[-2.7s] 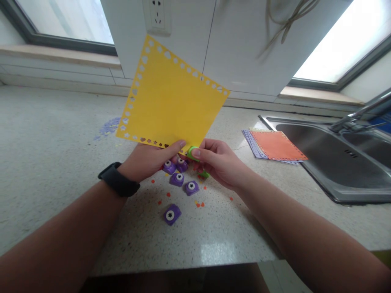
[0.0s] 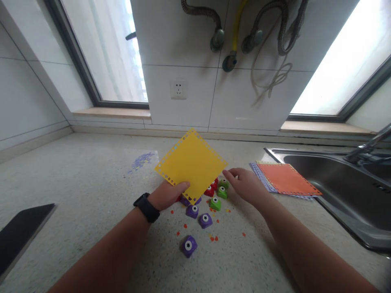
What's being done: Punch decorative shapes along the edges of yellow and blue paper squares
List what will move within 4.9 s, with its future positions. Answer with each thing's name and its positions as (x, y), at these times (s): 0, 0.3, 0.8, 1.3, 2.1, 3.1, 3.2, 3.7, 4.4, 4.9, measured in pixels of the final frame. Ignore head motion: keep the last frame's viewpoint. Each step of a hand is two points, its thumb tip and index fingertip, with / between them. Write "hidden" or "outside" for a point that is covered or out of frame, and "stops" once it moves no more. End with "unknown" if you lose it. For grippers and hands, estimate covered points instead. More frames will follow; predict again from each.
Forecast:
yellow paper square: (192, 165) (196, 173) (210, 155) (213, 158) (211, 158) (210, 159) (210, 159) stops
left hand: (193, 182)/(196, 176) (193, 191)/(196, 186) (183, 171)/(188, 184) (189, 175)/(190, 183) stops
right hand: (224, 170)/(225, 180) (223, 170)/(217, 176) (223, 168)/(222, 167) (227, 169)/(225, 169) stops

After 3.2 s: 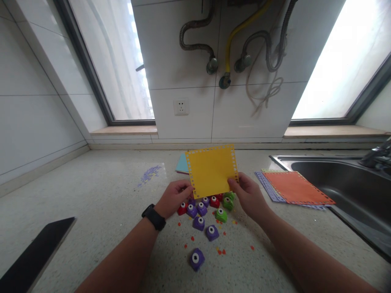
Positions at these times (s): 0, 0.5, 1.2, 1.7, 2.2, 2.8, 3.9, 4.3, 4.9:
yellow paper square: (212, 171) (212, 172) (211, 173) (211, 173) (210, 174) (210, 175) (192, 164) (190, 165) (193, 166)
purple craft punch: (212, 233) (212, 233) (212, 233) (212, 233) (212, 233) (212, 233) (212, 233) (212, 216) (235, 174)
left hand: (195, 187)/(193, 196) (194, 186)/(194, 196) (195, 187)/(195, 195) (194, 187)/(195, 196) (193, 185)/(193, 197) (193, 185)/(195, 194) (192, 179)/(188, 192) (195, 182)/(192, 187) (197, 186)/(195, 189)
right hand: (229, 179)/(227, 180) (229, 179)/(228, 180) (229, 180)/(226, 179) (228, 180)/(226, 180) (227, 180)/(227, 182) (227, 180)/(227, 181) (213, 222)/(218, 218) (211, 222)/(212, 217) (238, 176)/(242, 173)

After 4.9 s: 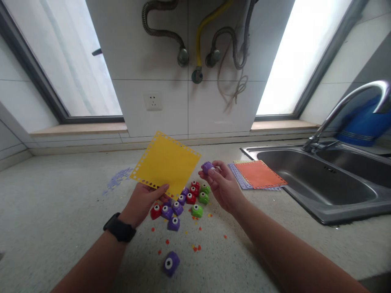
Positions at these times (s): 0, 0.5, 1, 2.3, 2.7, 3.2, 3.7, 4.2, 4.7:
purple craft punch: (207, 168) (211, 169) (210, 170) (207, 173) (206, 175) (204, 176) (202, 178) (197, 183) (187, 192)
left hand: (170, 185)/(168, 188) (172, 190)/(168, 193) (172, 191)/(169, 194) (171, 189)/(168, 195) (172, 189)/(167, 195) (170, 189)/(167, 194) (170, 189)/(167, 193) (172, 189)/(169, 193) (176, 190)/(174, 190)
right hand: (209, 170)/(213, 167) (206, 174)/(210, 168) (204, 175)/(208, 170) (201, 178)/(205, 173) (200, 180)/(204, 174) (198, 182)/(204, 175) (197, 186)/(203, 177) (192, 189)/(193, 180) (184, 192)/(184, 196)

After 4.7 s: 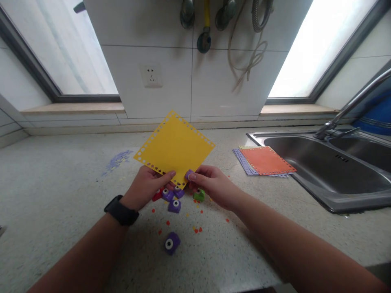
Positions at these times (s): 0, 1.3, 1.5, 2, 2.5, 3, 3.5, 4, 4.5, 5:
yellow paper square: (175, 148) (171, 164) (171, 163) (170, 163) (170, 161) (170, 163) (170, 163) (171, 163) (171, 164) (167, 160)
left hand: (178, 173)/(176, 173) (179, 174)/(178, 174) (179, 174)/(177, 176) (179, 175)/(176, 177) (179, 174)/(177, 174) (179, 174)/(176, 175) (180, 175)/(177, 175) (180, 175)/(177, 176) (180, 175)/(178, 175) (175, 171)/(176, 163)
right hand: (187, 175)/(186, 180) (183, 179)/(184, 183) (183, 179)/(184, 184) (182, 179)/(183, 183) (183, 178)/(185, 184) (182, 179)/(184, 183) (182, 179)/(183, 183) (182, 180)/(182, 183) (181, 181)/(181, 182) (190, 169)/(195, 174)

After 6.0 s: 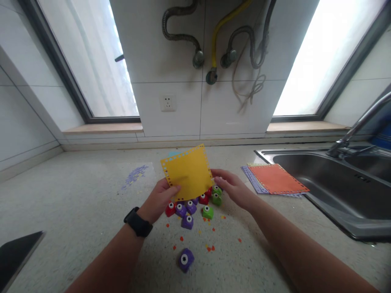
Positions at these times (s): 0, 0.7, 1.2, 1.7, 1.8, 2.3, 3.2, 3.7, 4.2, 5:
yellow paper square: (188, 173) (195, 183) (192, 179) (188, 173) (189, 173) (186, 171) (183, 169) (177, 164) stops
purple craft punch: (191, 207) (191, 207) (191, 207) (191, 207) (191, 207) (191, 207) (191, 207) (191, 207) (191, 207) (200, 196)
left hand: (184, 186)/(188, 179) (189, 190)/(189, 199) (188, 189)/(188, 193) (184, 183)/(187, 186) (184, 183)/(187, 185) (184, 183)/(185, 179) (185, 184)/(186, 177) (182, 180)/(180, 171) (181, 179)/(179, 169) (181, 180)/(181, 176)
right hand: (213, 179)/(207, 175) (212, 185)/(207, 183) (219, 173)/(216, 172) (221, 178)/(220, 179) (223, 177)/(223, 178) (218, 182)/(219, 184) (209, 196)/(212, 201) (209, 195)/(209, 198) (203, 207)/(203, 202) (201, 198)/(201, 193)

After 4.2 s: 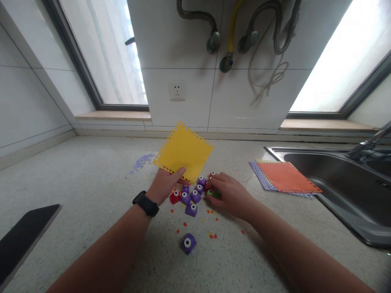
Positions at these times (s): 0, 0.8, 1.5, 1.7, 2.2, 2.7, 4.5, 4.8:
yellow paper square: (183, 152) (185, 155) (188, 159) (188, 159) (188, 160) (188, 159) hidden (192, 159)
purple craft punch: (195, 196) (206, 187) (229, 165) (229, 164) (227, 165) (232, 163) (221, 174) (212, 179)
left hand: (187, 168)/(186, 159) (188, 170)/(187, 165) (190, 172)/(189, 180) (190, 172)/(189, 183) (190, 173)/(190, 179) (190, 173)/(188, 186) unknown
right hand: (208, 198)/(208, 193) (207, 189)/(207, 184) (231, 164)/(232, 164) (230, 164)/(231, 159) (224, 168)/(223, 161) (229, 165)/(229, 160) (217, 174)/(214, 173) (211, 179)/(206, 182)

